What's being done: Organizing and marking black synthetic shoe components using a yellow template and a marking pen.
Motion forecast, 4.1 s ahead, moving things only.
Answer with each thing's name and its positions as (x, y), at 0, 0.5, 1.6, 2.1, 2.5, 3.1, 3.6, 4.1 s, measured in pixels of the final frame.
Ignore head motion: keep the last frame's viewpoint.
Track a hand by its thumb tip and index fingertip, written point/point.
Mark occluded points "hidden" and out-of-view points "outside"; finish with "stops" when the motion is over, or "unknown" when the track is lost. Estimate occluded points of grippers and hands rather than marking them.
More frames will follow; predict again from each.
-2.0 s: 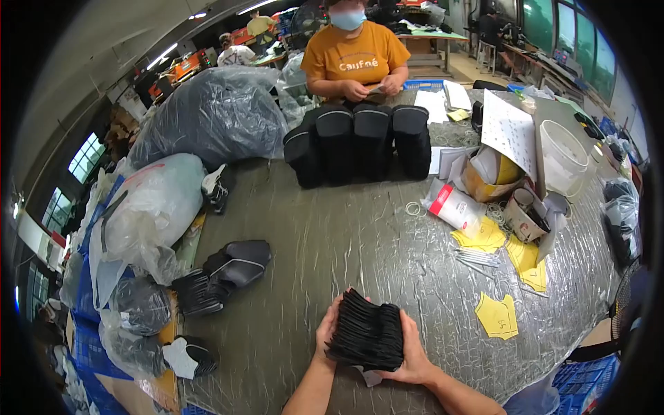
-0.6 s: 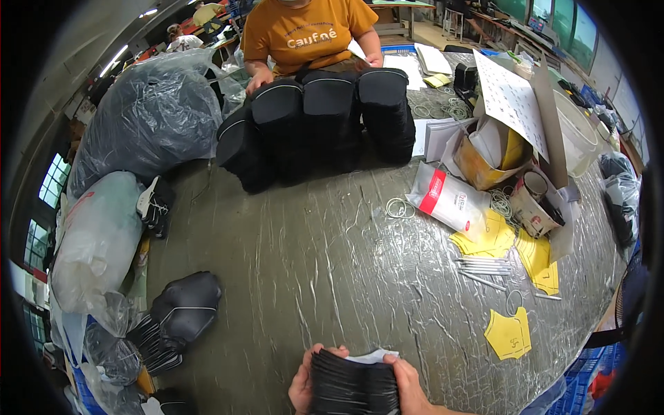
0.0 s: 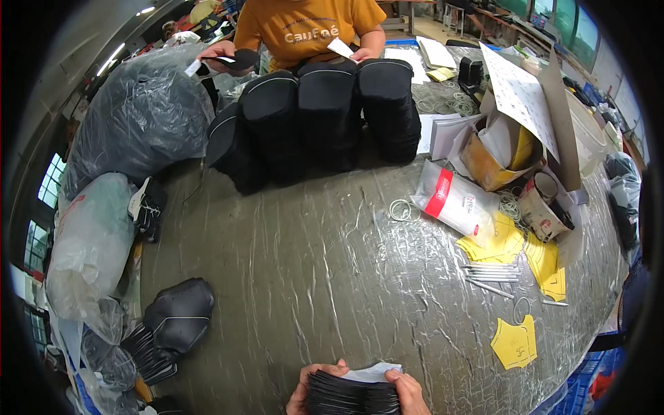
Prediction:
left hand: (297, 383)/(321, 364) (307, 382)/(332, 367) (303, 379)/(328, 366) (308, 377)/(328, 364) (303, 378)/(333, 364) (294, 374)/(314, 340) (290, 383)/(303, 346) (291, 388)/(307, 351)
right hand: outside/(396, 380) outside/(403, 370) outside/(399, 371) (378, 404)/(388, 367) (378, 402)/(385, 369) outside/(399, 355) stops

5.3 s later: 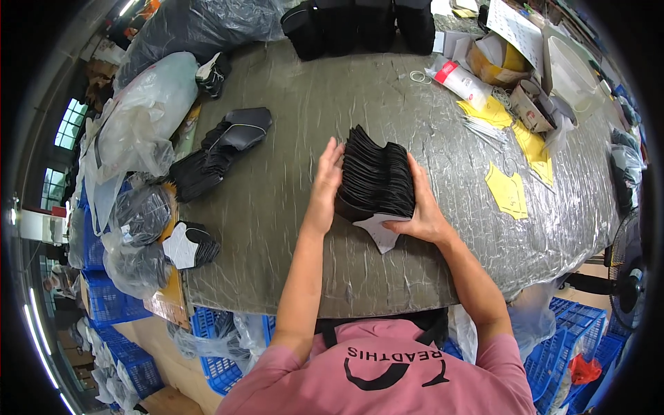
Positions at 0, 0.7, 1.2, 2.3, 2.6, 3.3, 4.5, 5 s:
stack of black pieces with white backing: (376, 182) (398, 174) (453, 218) (456, 264) (482, 268) (415, 243) (422, 211) (413, 218)
white rubber band: hidden hidden hidden (503, 136) (514, 133) hidden (389, 257) (348, 231)
left hand: (336, 166)/(332, 140) (320, 137)/(345, 124) (390, 152)/(401, 151) (502, 161)/(510, 157) (502, 154)/(510, 151) (371, 238)/(381, 224) (336, 282)/(353, 274) (288, 202)/(291, 201)
right hand: (388, 226)/(410, 152) (423, 196)/(402, 176) (481, 253)/(453, 228) (473, 314)/(466, 275) (472, 323)/(466, 282) (404, 302)/(394, 239) (433, 240)/(448, 178) (435, 265)/(419, 230)

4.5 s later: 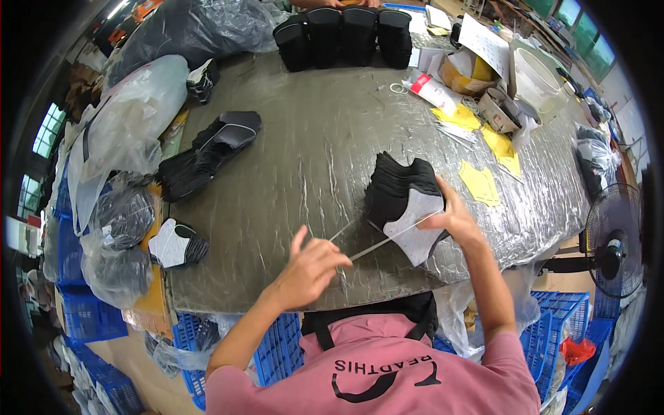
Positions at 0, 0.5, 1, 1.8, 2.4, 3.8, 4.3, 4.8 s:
stack of black pieces with white backing: (405, 202) (397, 210) (400, 223) (368, 187) (358, 177) (393, 198) (395, 197) (389, 164)
white rubber band: (379, 244) (339, 221) (323, 232) (352, 180) (369, 149) hidden (378, 182) (376, 150)
left hand: (329, 272)/(346, 262) (283, 195)/(284, 195) (257, 198)/(269, 195) (377, 136)/(371, 134) (396, 153)/(386, 157) (288, 195)/(311, 201) (355, 235)/(360, 206) (356, 186)/(356, 179)
right hand: (418, 226)/(425, 173) (421, 250)/(402, 221) (432, 238)/(396, 208) (410, 199)/(354, 154) (412, 197)/(361, 178) (412, 232)/(382, 174) (411, 236)/(413, 170) (390, 199)/(409, 142)

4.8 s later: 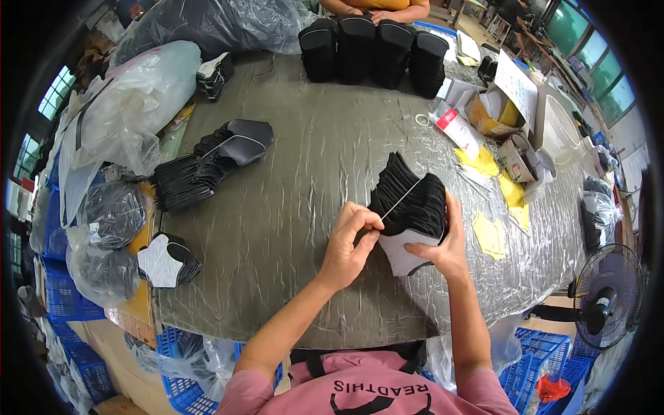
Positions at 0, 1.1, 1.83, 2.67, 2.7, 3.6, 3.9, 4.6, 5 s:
stack of black pieces with white backing: (410, 211) (418, 218) (396, 234) (403, 246) (404, 246) (442, 211) (380, 229) (200, 242) (173, 264)
white rubber band: (403, 198) (395, 209) (382, 231) (373, 238) (373, 237) (430, 204) (366, 227) (196, 217) (176, 238)
small banded bundle with white top: (166, 261) (166, 261) (166, 261) (166, 261) (166, 261) (166, 261) (166, 261) (170, 257) (147, 244)
left hand: (375, 233)/(376, 228) (370, 257)/(360, 233) (361, 301)/(376, 288) (376, 211)/(376, 203) (377, 209)/(375, 205) (313, 243)/(322, 225) (322, 248)/(328, 230) (146, 289)/(150, 276) (118, 236)/(133, 227)
right hand: (406, 249)/(434, 189) (400, 252)/(453, 203) (402, 263)/(416, 205) (398, 267)/(408, 207) (397, 266)/(407, 207) (461, 228)/(446, 217) (428, 234)/(398, 217) (212, 232)/(235, 219) (204, 266)/(216, 241)

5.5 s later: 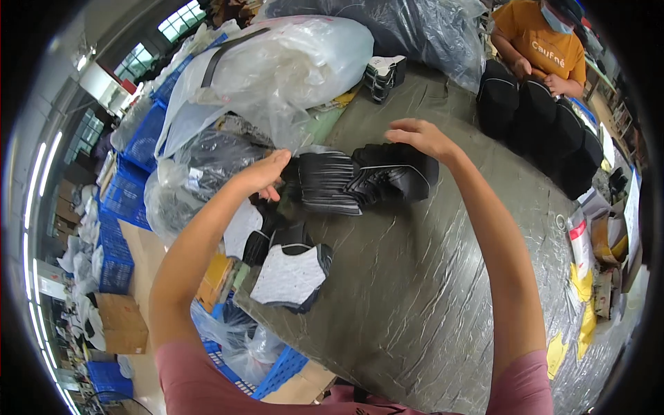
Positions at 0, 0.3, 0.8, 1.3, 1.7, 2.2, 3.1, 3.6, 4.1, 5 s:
stack of black shoe pieces: (396, 172) (405, 196) (454, 261) (454, 274) (458, 315) (449, 343) (503, 328) (511, 324) (505, 325) (500, 356)
stack of gray-backed shoe pieces: (325, 183) (327, 188) (399, 199) (400, 191) stops
white rubber band: (396, 166) (405, 192) (459, 258) (450, 264) (454, 311) (445, 340) (498, 365) (503, 345) (493, 323) (571, 291)
left hand: (288, 152)/(284, 153) (305, 149)/(309, 155) (417, 196)/(418, 196) (422, 256)/(420, 235) (410, 298)/(426, 279) (441, 289)/(453, 297) (474, 344)/(474, 325) (470, 339)/(484, 323) (466, 316)/(474, 313) (572, 288)/(567, 286)
right hand: (387, 136)/(391, 126) (398, 179)/(403, 159) (473, 259)/(489, 254) (470, 269)/(478, 243) (439, 354)/(496, 306) (435, 370)/(486, 317) (495, 370)/(512, 321) (512, 353)/(510, 319) (499, 347)/(524, 306) (475, 380)/(517, 327)

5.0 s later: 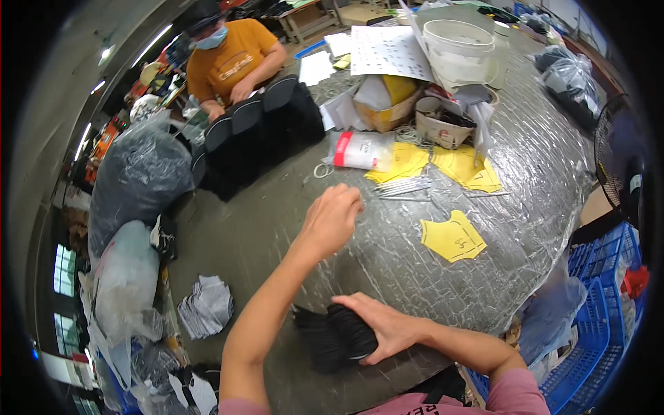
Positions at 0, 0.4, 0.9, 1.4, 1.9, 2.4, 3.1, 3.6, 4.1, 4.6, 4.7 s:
stack of black shoe pieces: (334, 336) (335, 336) (344, 317) (314, 283) (328, 278) (311, 265) stops
white rubber band: (358, 207) (387, 128) hidden hidden hidden hidden hidden hidden hidden hidden hidden
silver marking pen: (488, 194) (488, 194) (488, 194) (488, 194) (488, 194) (488, 194) (482, 209) (477, 224) (477, 221) (450, 264) (442, 275)
yellow template: (452, 238) (452, 238) (452, 238) (452, 238) (452, 238) (452, 238) (452, 238) (452, 238) (447, 232) (449, 241) (410, 314)
single black shoe piece: hidden hidden hidden hidden hidden hidden hidden hidden (324, 299) (357, 343) (351, 346)
left hand: (356, 205)/(355, 207) (382, 134)/(376, 121) (302, 305)/(312, 299) (263, 287)/(279, 272) (321, 294)/(294, 273) (327, 302)/(291, 282) (330, 330)/(320, 305) (329, 317)/(323, 291) (324, 321)/(319, 298) (347, 364)/(343, 344) (326, 346)/(321, 326)
right hand: (364, 357)/(336, 297) (358, 359)/(329, 296) (373, 344)/(357, 270) (346, 292)/(290, 241) (369, 309)/(358, 248) (399, 253)/(400, 229) (482, 216)/(478, 208) (482, 204)/(471, 212) (467, 229)/(479, 220) (468, 240)/(462, 230) (429, 291)/(421, 282)

